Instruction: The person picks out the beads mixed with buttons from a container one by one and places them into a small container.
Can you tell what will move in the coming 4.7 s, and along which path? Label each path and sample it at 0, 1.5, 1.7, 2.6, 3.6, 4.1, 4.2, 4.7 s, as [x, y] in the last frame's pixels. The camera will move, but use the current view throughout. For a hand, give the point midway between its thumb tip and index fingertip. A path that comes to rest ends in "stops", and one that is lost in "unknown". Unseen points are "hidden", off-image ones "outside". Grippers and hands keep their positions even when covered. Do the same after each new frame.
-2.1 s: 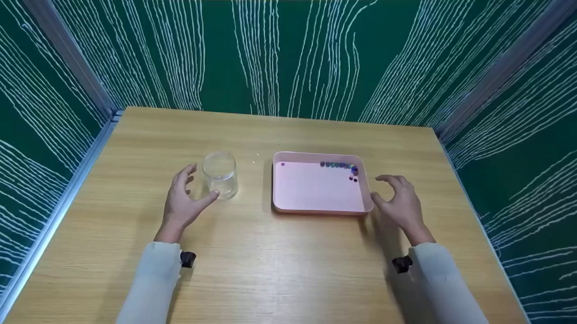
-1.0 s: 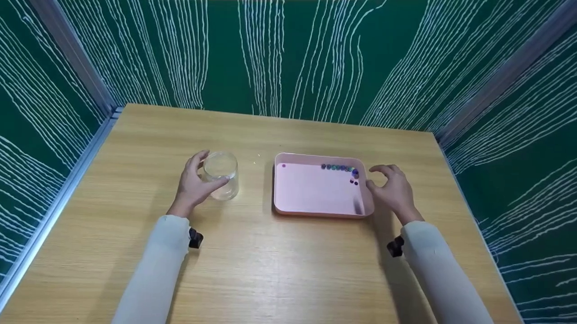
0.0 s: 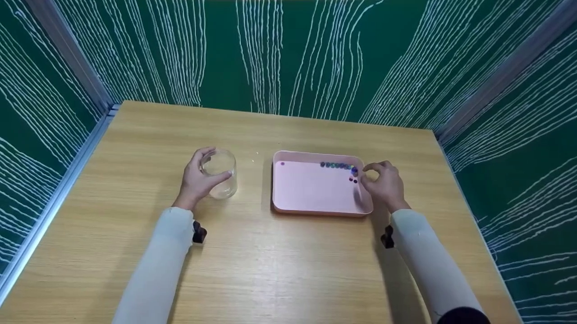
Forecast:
small white bead: [355, 177] hidden hidden hidden [354, 171] [355, 171] [355, 170] [347, 170]
right hand: [373, 172] [366, 173] [366, 173] [365, 172] [367, 167] [368, 167] [367, 167] [358, 168]

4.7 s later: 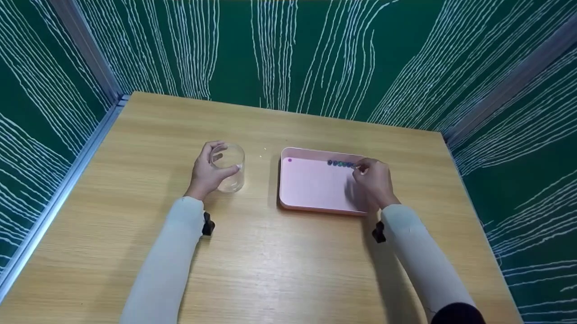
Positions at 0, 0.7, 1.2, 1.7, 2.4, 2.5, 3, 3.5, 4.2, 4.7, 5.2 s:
small white bead: [354, 168] [340, 167] [329, 168] [325, 168] [318, 167] [317, 166] [310, 165] [302, 163] [287, 159] [272, 158] [257, 156]
right hand: [366, 168] [350, 167] [339, 166] [335, 165] [327, 164] [326, 164] [321, 163] [312, 162] [298, 158] [284, 156] [269, 154]

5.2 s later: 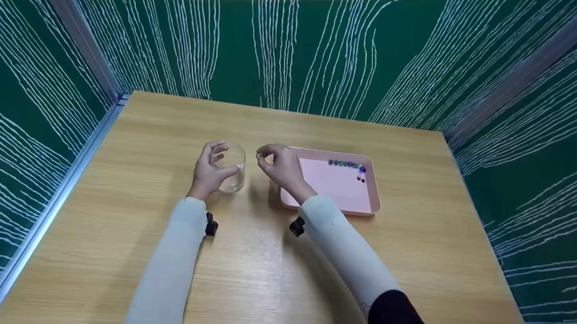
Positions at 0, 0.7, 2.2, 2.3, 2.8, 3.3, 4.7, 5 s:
small white bead: [258, 156] [241, 157] [241, 156] [241, 155] hidden hidden [240, 166] [240, 166]
right hand: [270, 154] [254, 155] [253, 155] [253, 155] [254, 154] [257, 152] [276, 149] [282, 149]

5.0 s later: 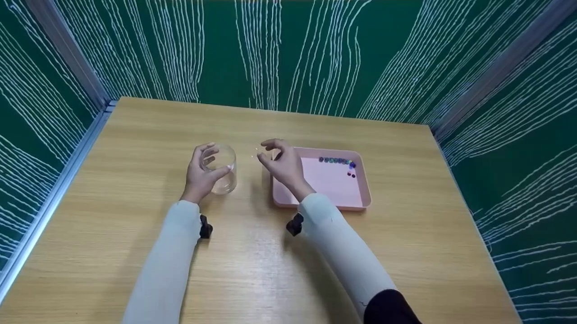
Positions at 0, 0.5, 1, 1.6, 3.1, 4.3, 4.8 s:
right hand: [272, 148] [279, 149] [284, 150] [294, 149] [326, 148] [354, 149] [363, 151]

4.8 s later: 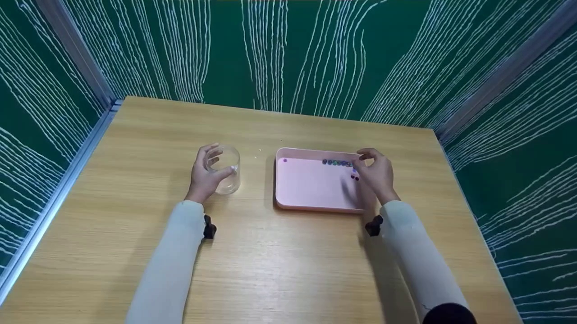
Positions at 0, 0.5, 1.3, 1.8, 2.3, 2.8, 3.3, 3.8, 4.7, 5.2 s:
right hand: [367, 154] [371, 156] [369, 158] [367, 162] [363, 165] stops

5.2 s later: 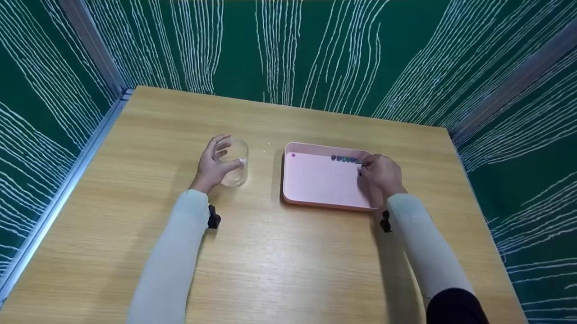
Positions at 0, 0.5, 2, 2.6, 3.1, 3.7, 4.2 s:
small purple bead: [362, 166] [359, 166] [339, 162] [332, 161] [326, 160] [315, 158] [308, 156]
right hand: [372, 166] [368, 165] [349, 161] [343, 159] [336, 159] [325, 156] [319, 155]

